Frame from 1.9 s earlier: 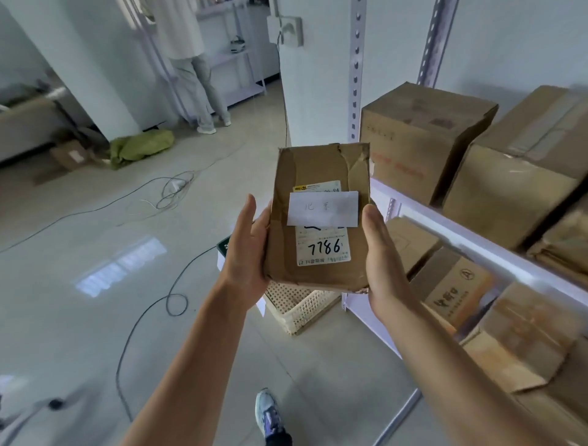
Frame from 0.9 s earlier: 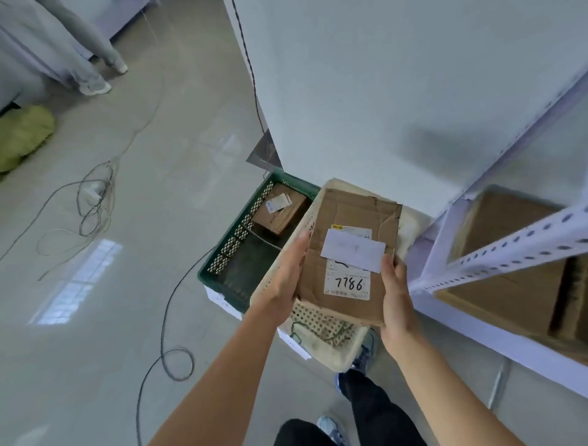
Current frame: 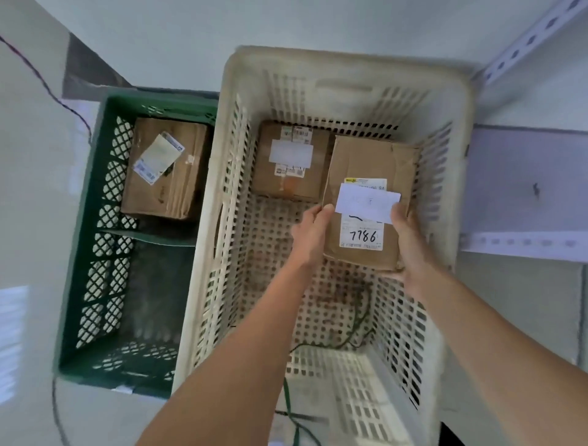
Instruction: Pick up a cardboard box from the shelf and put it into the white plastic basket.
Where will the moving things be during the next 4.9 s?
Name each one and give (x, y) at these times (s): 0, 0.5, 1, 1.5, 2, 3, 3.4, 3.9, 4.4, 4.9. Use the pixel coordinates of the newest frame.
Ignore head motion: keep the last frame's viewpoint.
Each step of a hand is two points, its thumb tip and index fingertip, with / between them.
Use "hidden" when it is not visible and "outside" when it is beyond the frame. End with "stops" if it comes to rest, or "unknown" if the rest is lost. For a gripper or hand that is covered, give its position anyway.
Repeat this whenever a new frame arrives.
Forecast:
cardboard box labeled 7786: (369, 202) (357, 180) (359, 183) (359, 183) (359, 183) hidden hidden hidden hidden hidden
left hand: (334, 204)/(320, 207) (335, 187)/(319, 185) (326, 184)/(311, 187) unknown
right hand: (394, 200)/(396, 201) (380, 184)/(380, 189) (397, 175)/(404, 177) unknown

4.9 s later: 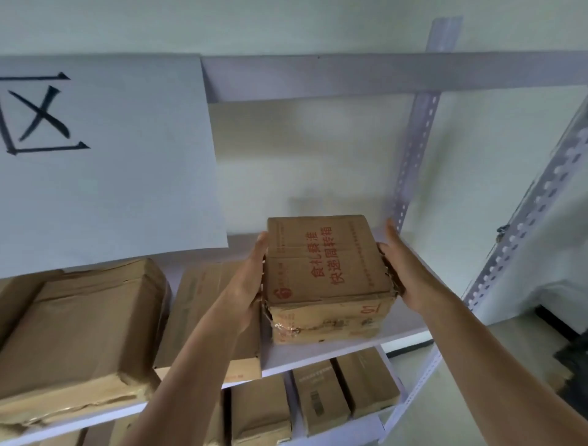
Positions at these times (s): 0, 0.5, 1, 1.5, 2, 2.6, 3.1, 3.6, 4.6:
square cardboard box with red print: (327, 274) (348, 266) (360, 290) (353, 265) (347, 289) (350, 288) (358, 271) (302, 323) outside
left hand: (265, 230)/(294, 256) (282, 247)/(310, 254) (299, 276)/(325, 271) (293, 268)/(330, 269) (287, 286)/(316, 279) (294, 281)/(317, 279) (300, 302)/(326, 286) outside/(243, 369) unknown
right hand: (383, 221)/(353, 251) (430, 226)/(390, 240) (436, 243)/(394, 257) (434, 234)/(393, 242) (433, 252)/(388, 262) (423, 263)/(378, 268) (451, 258)/(395, 251) (414, 295)/(349, 289) outside

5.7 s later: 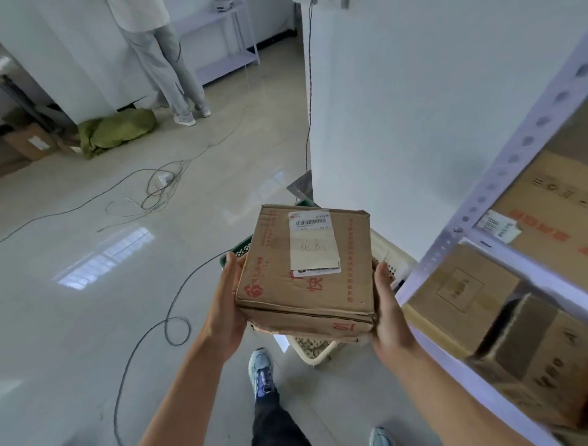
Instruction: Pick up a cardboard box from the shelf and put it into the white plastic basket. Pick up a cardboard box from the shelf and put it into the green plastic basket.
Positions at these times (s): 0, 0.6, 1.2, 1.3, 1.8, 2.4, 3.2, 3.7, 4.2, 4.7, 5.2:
square cardboard box with red print: (309, 270) (295, 238) (313, 277) (313, 282) (313, 285) (317, 281) stops
left hand: (238, 253)/(271, 253) (264, 210)/(280, 231) (302, 258)/(301, 269) (302, 264)/(300, 272) (304, 280)/(296, 270) (310, 285)/(307, 279) (328, 216)/(335, 216) (337, 195)/(361, 190) (581, 430)/outside unknown
right hand: (382, 263)/(340, 257) (335, 251)/(317, 245) (337, 287)/(326, 286) (335, 291)/(325, 293) (329, 293)/(324, 300) (335, 289)/(326, 291) (354, 227)/(362, 225) (370, 217)/(394, 205) outside unknown

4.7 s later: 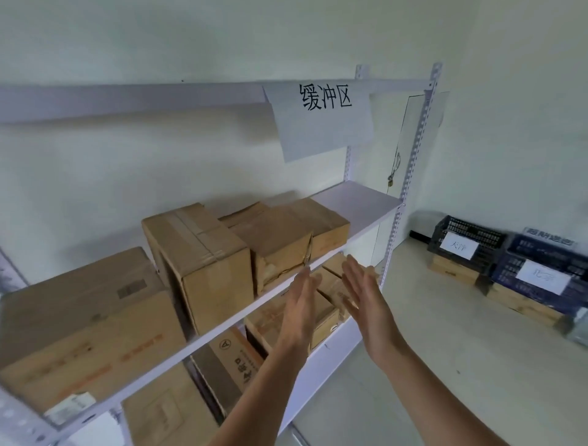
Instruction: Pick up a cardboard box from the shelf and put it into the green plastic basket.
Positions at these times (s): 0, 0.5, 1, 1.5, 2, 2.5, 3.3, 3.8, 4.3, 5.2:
flat taped cardboard box with green print: (320, 225) (320, 225) (320, 225) (324, 197) (331, 199) (335, 198) (352, 192) (384, 189) (365, 362) outside
left hand: (321, 266)/(310, 264) (339, 208)/(321, 203) (313, 204)/(288, 208) (301, 187)/(289, 197) (303, 198)/(305, 209) (303, 198)/(312, 202) (325, 210)/(325, 197) (343, 209)/(342, 191) outside/(287, 390) unknown
right hand: (364, 270)/(346, 255) (373, 200)/(357, 197) (346, 186)/(331, 192) (338, 178)/(329, 183) (353, 178)/(338, 191) (355, 178)/(336, 196) (371, 179)/(348, 182) (391, 172)/(359, 176) (362, 277)/(314, 288) outside

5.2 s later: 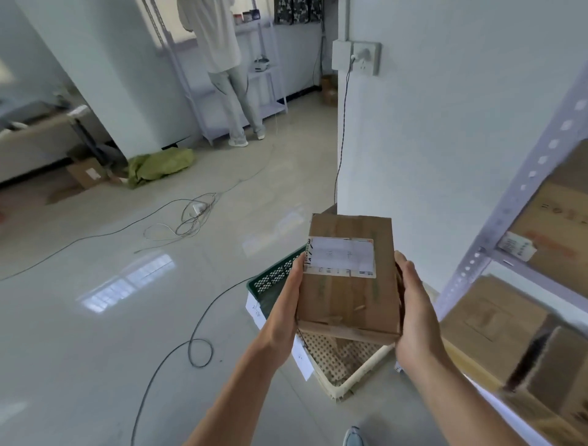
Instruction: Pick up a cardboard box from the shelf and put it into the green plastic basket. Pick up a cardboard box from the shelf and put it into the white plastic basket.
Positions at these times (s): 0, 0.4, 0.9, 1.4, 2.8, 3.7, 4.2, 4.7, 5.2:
flat taped cardboard box with green print: (350, 276) (307, 235) (247, 221) (262, 238) (284, 278) (258, 220) hidden hidden hidden
left hand: (299, 263)/(328, 257) (275, 227)/(293, 227) (241, 210)/(256, 224) (258, 224)/(262, 238) (281, 282)/(280, 278) (295, 202)/(303, 208) (322, 219)/(341, 223) (449, 295)/(467, 305) outside
right hand: (403, 257)/(383, 246) (344, 223)/(341, 221) (268, 222)/(285, 230) (275, 236)/(283, 249) (292, 282)/(296, 286) (306, 212)/(316, 214) (335, 235)/(363, 230) (518, 427)/(554, 403) unknown

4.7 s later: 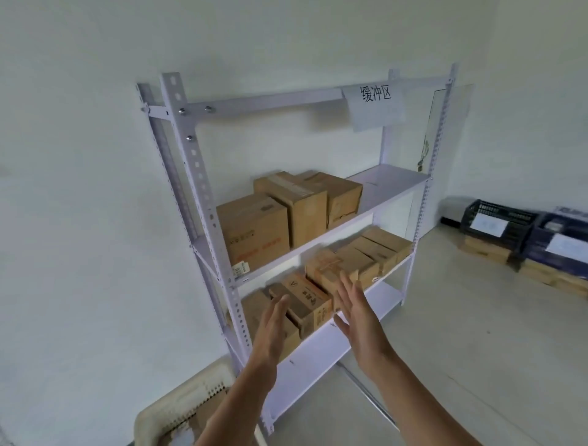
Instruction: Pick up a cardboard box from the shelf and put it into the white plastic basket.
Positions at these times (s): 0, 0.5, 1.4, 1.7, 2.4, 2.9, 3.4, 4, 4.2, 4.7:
worn cardboard box with paper note: (334, 195) (334, 195) (334, 195) (337, 189) (336, 184) (339, 181) (341, 181) (357, 169) (360, 170) (375, 174)
left hand: (288, 290)/(290, 289) (338, 203)/(334, 210) (336, 179)/(315, 187) (325, 178)/(318, 195) (319, 177)/(316, 188) (314, 178)/(328, 179) (325, 180)/(327, 180) (343, 172)/(338, 169) (345, 172)/(334, 172) (349, 183)/(351, 174)
right hand: (351, 282)/(338, 272) (388, 205)/(377, 205) (363, 164)/(351, 174) (353, 161)/(338, 176) (362, 164)/(347, 173) (359, 162)/(346, 175) (362, 165)/(345, 173) (381, 159)/(362, 162) (385, 160)/(366, 163) (406, 158)/(381, 161)

